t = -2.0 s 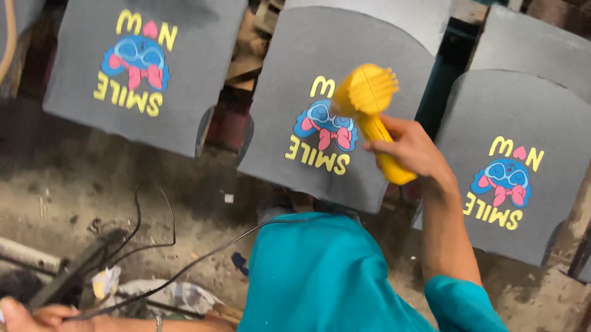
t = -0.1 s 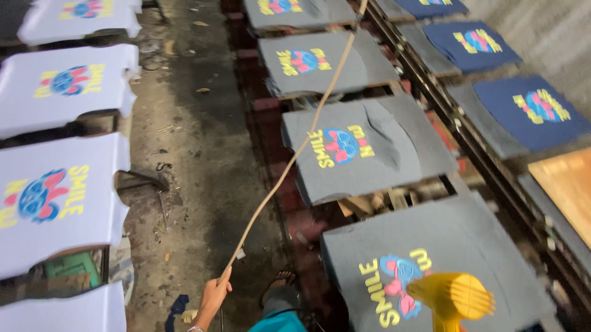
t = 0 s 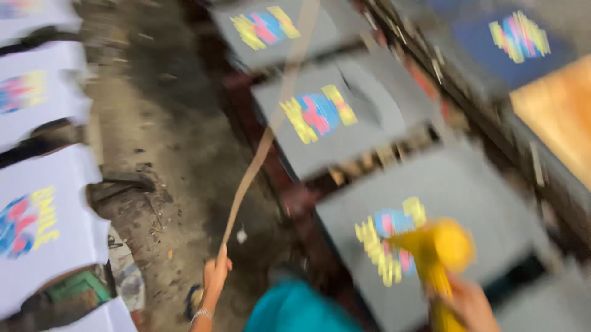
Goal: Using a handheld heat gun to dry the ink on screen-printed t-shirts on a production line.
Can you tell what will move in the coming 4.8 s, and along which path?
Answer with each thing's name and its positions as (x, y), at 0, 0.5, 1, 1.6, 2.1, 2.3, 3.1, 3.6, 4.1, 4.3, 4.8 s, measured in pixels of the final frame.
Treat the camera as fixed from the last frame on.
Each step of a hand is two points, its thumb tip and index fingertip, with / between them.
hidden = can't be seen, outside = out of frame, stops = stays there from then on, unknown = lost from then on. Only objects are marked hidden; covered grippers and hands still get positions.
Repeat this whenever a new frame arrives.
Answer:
yellow heat gun: (436, 258) (431, 261) (413, 254) (421, 226) (414, 260) (426, 265) (432, 284) (447, 277) (452, 264) (430, 244) (424, 228)
beige extension cord: (271, 134) (248, 116) (290, 107) (296, 110) (320, 127) (321, 128) (323, 123) (328, 127) (324, 124) (322, 123) (328, 121)
left hand: (226, 249)/(232, 270) (226, 180)/(236, 190) (254, 155)/(258, 156) (252, 156)/(266, 169) (275, 182)/(274, 197) (282, 184)/(280, 191) (281, 185)/(280, 190) (288, 185)/(285, 189) (288, 185)/(280, 191) (285, 185)/(279, 191) (288, 187)/(284, 193)
right hand: (430, 278)/(429, 265) (407, 281)/(417, 274) (390, 264)/(402, 260) (393, 239)/(403, 236) (391, 271)/(401, 269) (396, 275)/(410, 273) (405, 292)/(422, 290) (417, 289)/(425, 285) (427, 277)/(430, 275) (409, 259)/(414, 256) (405, 244)/(417, 239)

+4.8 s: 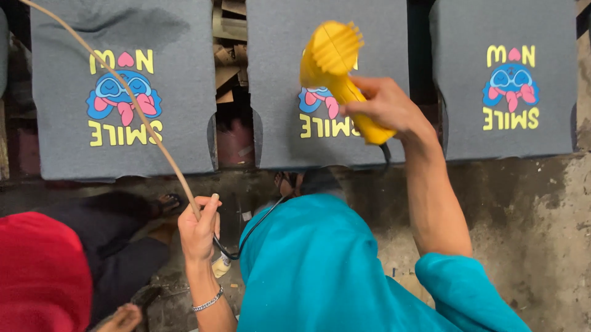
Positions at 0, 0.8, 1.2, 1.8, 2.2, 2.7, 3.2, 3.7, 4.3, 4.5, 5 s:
yellow heat gun: (336, 74) (338, 63) (353, 118) (394, 130) (405, 145) (403, 119) (393, 134) (369, 124) (355, 135) (352, 116) (338, 139)
beige extension cord: (137, 107) (156, 106) (157, 112) (167, 124) (161, 131) (176, 130) (187, 137) (187, 138) (182, 141) (179, 142) (171, 146)
left hand: (215, 199)/(220, 205) (233, 195)/(239, 200) (200, 188)/(212, 168) (206, 196)/(230, 197) (195, 194)/(227, 206) (195, 197)/(234, 203) (200, 202)/(237, 226) (197, 201)/(229, 231) (194, 203)/(226, 233) (191, 203)/(225, 232) (187, 206)/(221, 234)
right hand: (343, 109)/(341, 87) (339, 98)/(337, 88) (361, 154)/(359, 124) (391, 160)/(387, 137) (407, 175)/(399, 157) (399, 157)/(399, 132) (393, 162)/(390, 135) (372, 159)/(370, 132) (361, 163)/(356, 138) (355, 151)/(352, 128) (346, 166)/(338, 137)

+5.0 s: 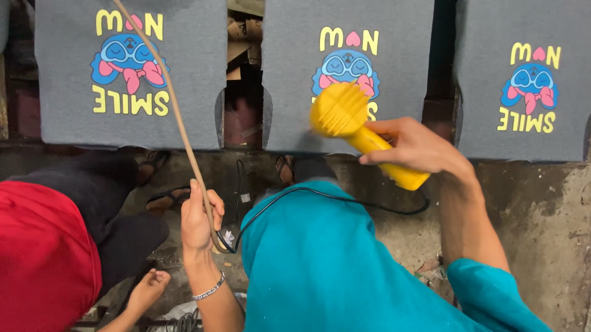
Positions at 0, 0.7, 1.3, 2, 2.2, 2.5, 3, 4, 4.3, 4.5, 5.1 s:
yellow heat gun: (353, 127) (386, 92) (397, 2) outside outside outside outside (319, 18) outside outside outside
beige extension cord: (179, 120) (154, 98) (117, 74) (128, 63) (133, 50) (141, 64) (127, 74) outside outside outside outside
left hand: (192, 183)/(224, 214) (182, 169)/(216, 195) (135, 148)/(174, 179) (161, 123)/(185, 133) (176, 112)/(188, 125) (181, 120)/(193, 147) (163, 126)/(182, 157) outside outside outside outside
right hand: (359, 156)/(352, 126) (382, 128)/(383, 120) (390, 44)/(388, 35) (392, 43)/(386, 29) (417, 1)/outside outside outside (319, 67)/(326, 62) (137, 39)/(147, 29) (122, 36)/(130, 26) (72, 7)/(85, 4)

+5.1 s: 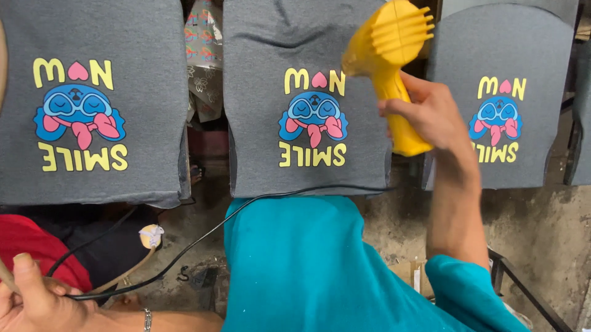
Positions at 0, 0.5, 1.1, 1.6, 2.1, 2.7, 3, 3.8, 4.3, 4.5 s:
yellow heat gun: (388, 63) (386, 84) (393, 76) (382, 86) (389, 80) (369, 86) (366, 90) (365, 80) (343, 97) (358, 89)
beige extension cord: (6, 275) (14, 244) (23, 236) (14, 111) (36, 89) (42, 109) (40, 115) (37, 124) (37, 119) (24, 126)
left hand: (23, 258)/(44, 281) (36, 235)/(56, 249) (49, 236)/(68, 264) (51, 228)/(80, 250) (64, 219)/(86, 242) (71, 223)/(88, 242) (68, 233)/(80, 236) (65, 235)/(75, 235) (63, 239)/(78, 242) (53, 246)/(70, 247)
right hand: (381, 110)/(377, 100) (382, 126)/(377, 113) (385, 124)/(382, 109) (381, 129)/(375, 112) (383, 125)/(375, 106) (370, 134)/(365, 120) (367, 135)/(362, 121) (360, 129)/(357, 114) (352, 141)/(341, 123) (355, 135)/(348, 117)

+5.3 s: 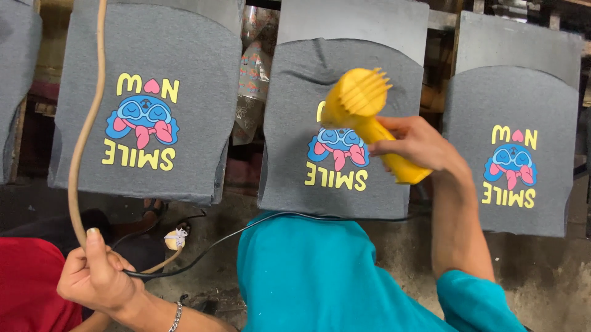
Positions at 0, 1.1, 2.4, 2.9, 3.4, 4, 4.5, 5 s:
yellow heat gun: (362, 115) (400, 123) (342, 165) (332, 154) (367, 184) (385, 162) (403, 174) (402, 148)
beige extension cord: (90, 120) (105, 191) (127, 113) (127, 126) (151, 112) (193, 86) (178, 70) (177, 69)
left hand: (91, 230)/(112, 259) (117, 288)/(136, 322) (104, 199)/(104, 206) (128, 197)/(131, 211) (163, 182)/(154, 210) (192, 168)/(178, 193) (190, 167)/(185, 192) (188, 166)/(185, 190)
right hand: (368, 148)/(360, 136) (398, 157)/(395, 149) (339, 199)/(337, 184) (323, 193)/(330, 179) (356, 212)/(368, 186) (367, 196)/(380, 176) (392, 200)/(404, 178) (392, 184)/(401, 162)

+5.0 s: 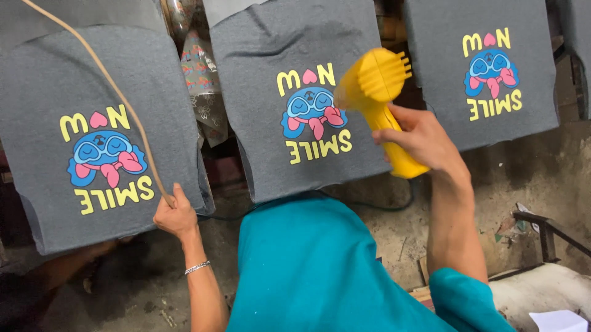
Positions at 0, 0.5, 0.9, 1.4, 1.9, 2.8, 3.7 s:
yellow heat gun: (375, 99) (347, 94) (354, 104) (362, 146) (363, 154) (399, 151) (365, 169)
beige extension cord: (120, 94) (120, 100) (123, 104) (127, 112) (131, 113) (119, 110) (121, 106)
right hand: (376, 140)/(379, 113) (353, 129)/(354, 101) (356, 146)/(353, 121) (368, 179)/(364, 153) (369, 188)/(369, 161) (398, 184)/(399, 159) (370, 202)/(367, 184)

